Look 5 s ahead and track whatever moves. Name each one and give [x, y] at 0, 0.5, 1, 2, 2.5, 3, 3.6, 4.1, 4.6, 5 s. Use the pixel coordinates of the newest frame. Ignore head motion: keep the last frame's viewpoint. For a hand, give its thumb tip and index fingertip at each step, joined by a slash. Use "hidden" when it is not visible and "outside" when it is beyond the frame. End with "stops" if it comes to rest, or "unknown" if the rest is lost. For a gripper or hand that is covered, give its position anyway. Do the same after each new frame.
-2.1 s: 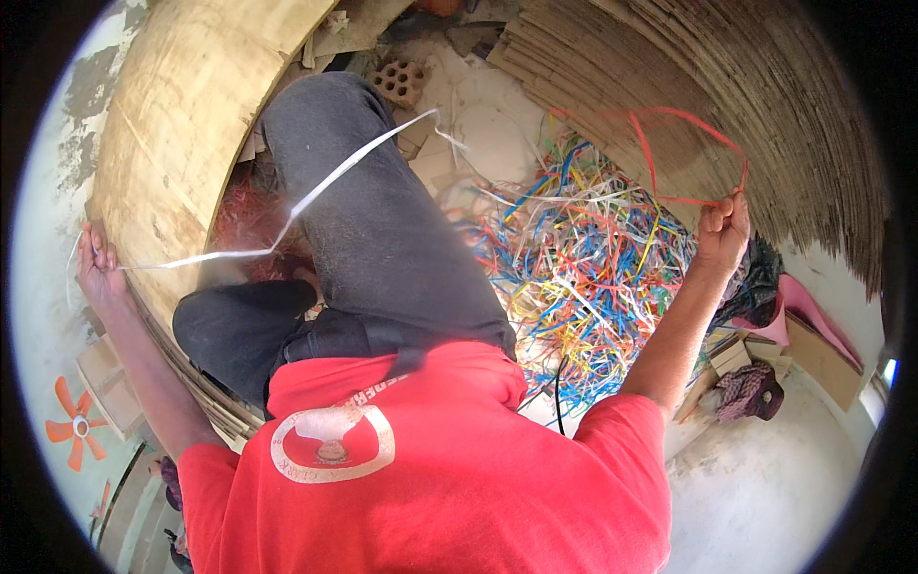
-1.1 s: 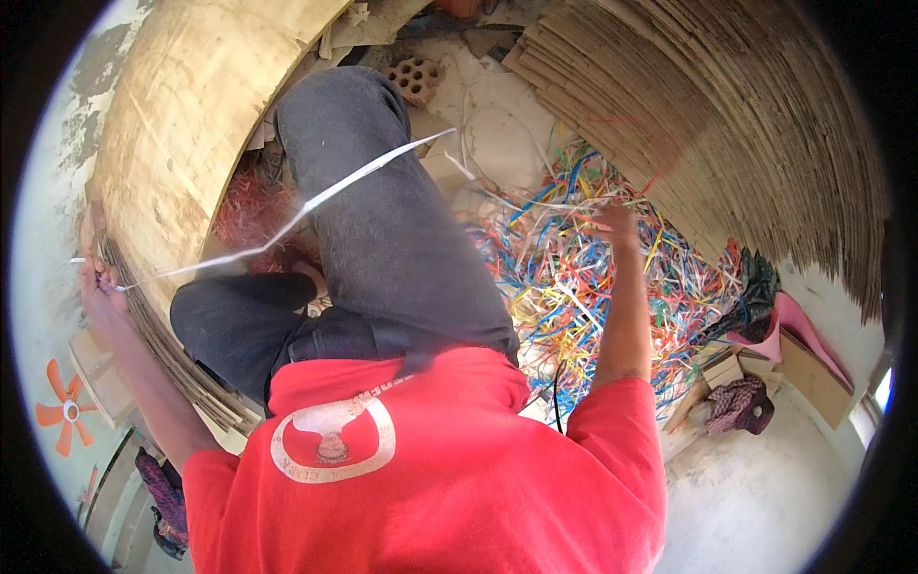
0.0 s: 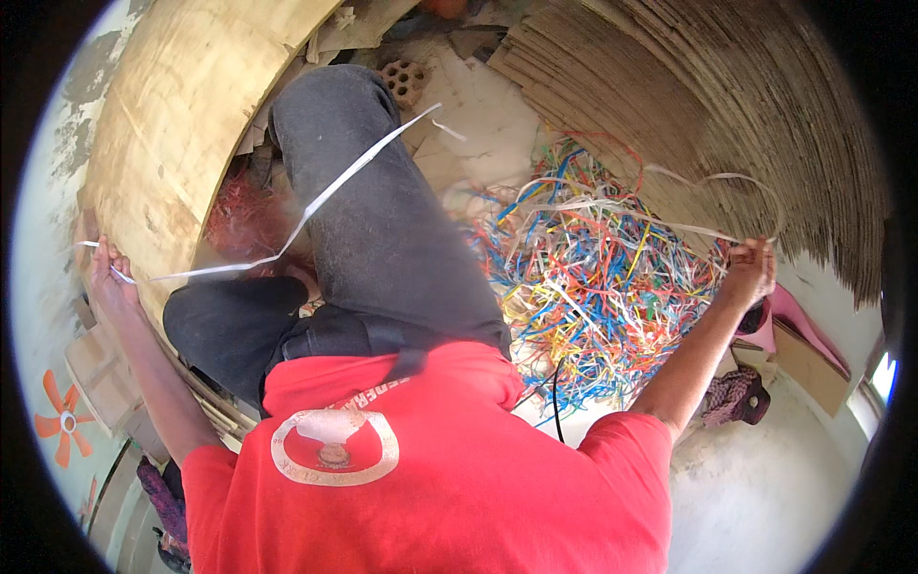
kinked white plastic strap: [307, 214] [309, 231] [350, 260] hidden hidden hidden hidden hidden hidden hidden
long white plastic strap: [724, 235] [791, 147] [209, 317] [175, 405] [174, 400] [192, 403] [187, 383] [197, 389] [212, 391] [209, 389]
left hand: [100, 248]/[105, 238] [91, 256]/[95, 240] [442, 369]/[481, 308] [135, 314]/[175, 304] [136, 340]/[141, 282] [140, 317]/[147, 304] [156, 307]/[160, 299] [151, 312]/[158, 302] [165, 294]/[159, 281] [167, 296]/[166, 294]

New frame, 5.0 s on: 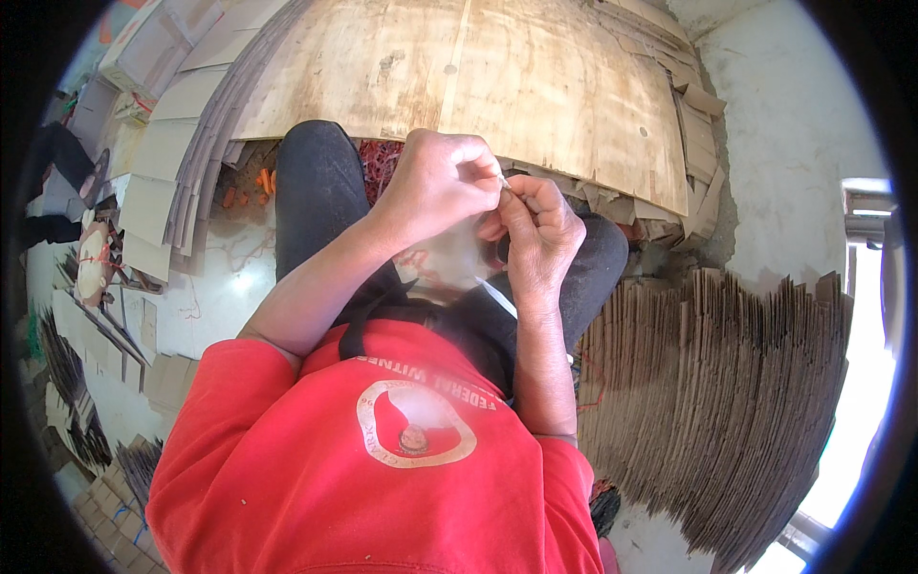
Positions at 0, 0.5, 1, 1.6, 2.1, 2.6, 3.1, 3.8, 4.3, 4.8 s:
long white plastic strap: [488, 290] [494, 262] [513, 201] [478, 174] [426, 264] [465, 300] [481, 269] [539, 175] [580, 140] [409, 268]
left hand: [489, 183]/[491, 181] [489, 161]/[491, 167] [452, 116]/[471, 121] [246, 66]/[264, 59] [173, 148]/[160, 142] [452, 297]/[453, 278] [467, 260]/[482, 246] [440, 99]/[441, 96] [208, 21]/[206, 16] [184, 106]/[206, 83]
right hand: [503, 194]/[501, 191] [518, 184]/[523, 182] [575, 178]/[570, 176] [690, 336]/[693, 332] [637, 444]/[637, 452] [597, 284]/[596, 271] [497, 310]/[476, 297] [728, 243]/[717, 239] [778, 374]/[772, 370] [649, 432]/[650, 434]

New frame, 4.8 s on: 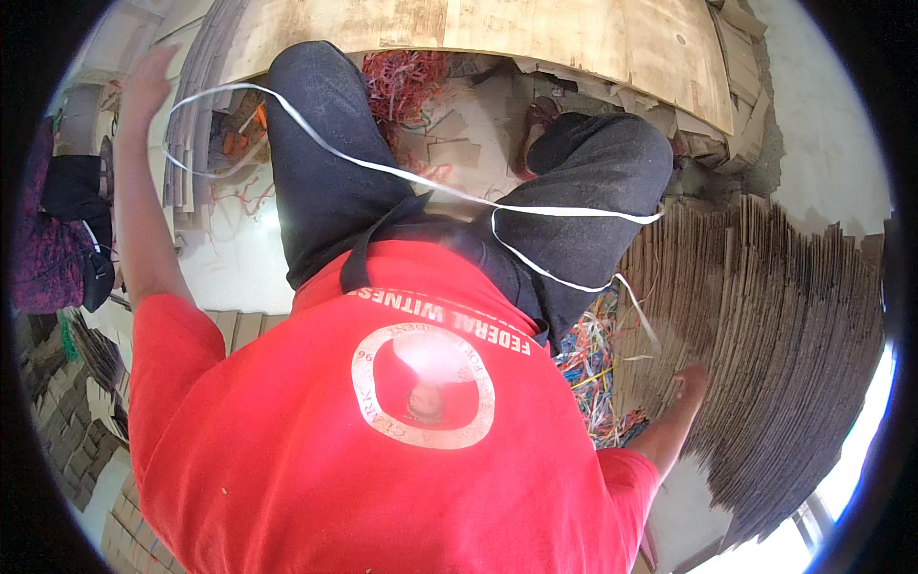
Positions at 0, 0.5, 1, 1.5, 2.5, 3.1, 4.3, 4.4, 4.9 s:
long white plastic strap: [430, 184] [511, 213] [538, 165] [525, 52] outside [392, 56] [507, 123] [469, 123] [502, 130]
thin white plastic strip: hidden hidden hidden hidden [683, 356] [653, 222] [557, 110] [504, 126] [526, 114]
left hand: [162, 71]/[181, 43] [481, 239]/[530, 213] [523, 137]/[519, 142] outside [147, 25]/[152, 18] [525, 55]/[527, 70] [539, 227]/[571, 188] [536, 179]/[582, 149] [429, 7]/[444, 23]
right hand: [688, 367]/[689, 369] [533, 255]/[533, 235] [566, 238]/[547, 241] [732, 323]/[713, 314] [740, 374]/[742, 365] [725, 204]/[698, 175] [573, 126]/[557, 133] [513, 159]/[512, 159] [544, 185]/[536, 194]

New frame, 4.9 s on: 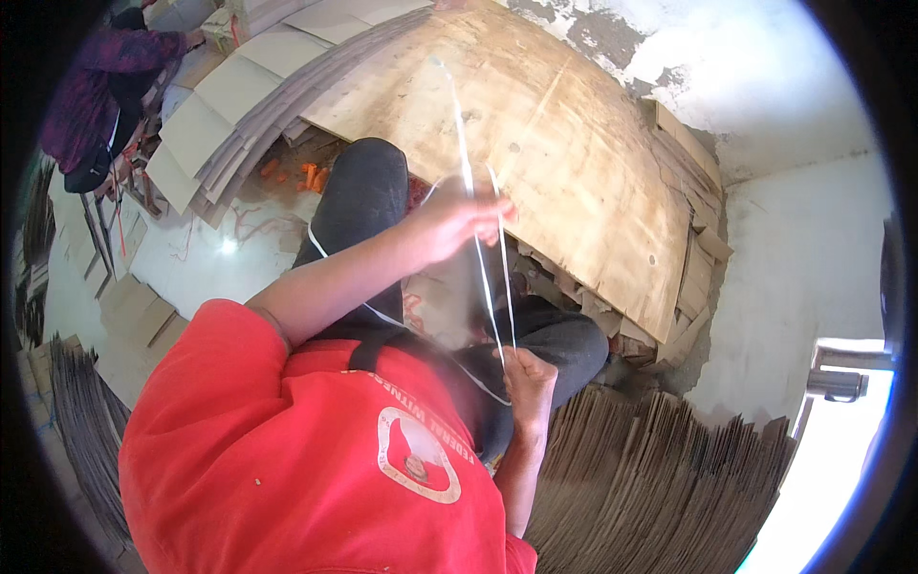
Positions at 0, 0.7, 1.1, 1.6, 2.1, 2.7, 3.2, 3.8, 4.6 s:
long white plastic strap: [488, 294] [477, 246] [510, 219] [606, 175] [556, 175] [511, 179] [513, 155] [525, 145] [525, 145]
thin white plastic strip: [508, 287] [497, 235] [546, 204] [629, 136] [572, 155] [554, 149] [544, 111] stops
left hand: [511, 198]/[509, 212] [422, 65]/[439, 72] [395, 23]/[411, 29] outside/[397, 5] [349, 33]/[350, 33] [360, 21]/[362, 20] [375, 66]/[372, 63] [369, 92]/[345, 76] [389, 111]/[376, 74]
right hand: [507, 352]/[498, 355] [535, 363]/[525, 368] [628, 370]/[624, 375] [803, 362]/[802, 358] [807, 333]/[808, 346] [700, 267]/[704, 282] [678, 253]/[695, 235] [617, 263]/[635, 243] [502, 393]/[537, 368]

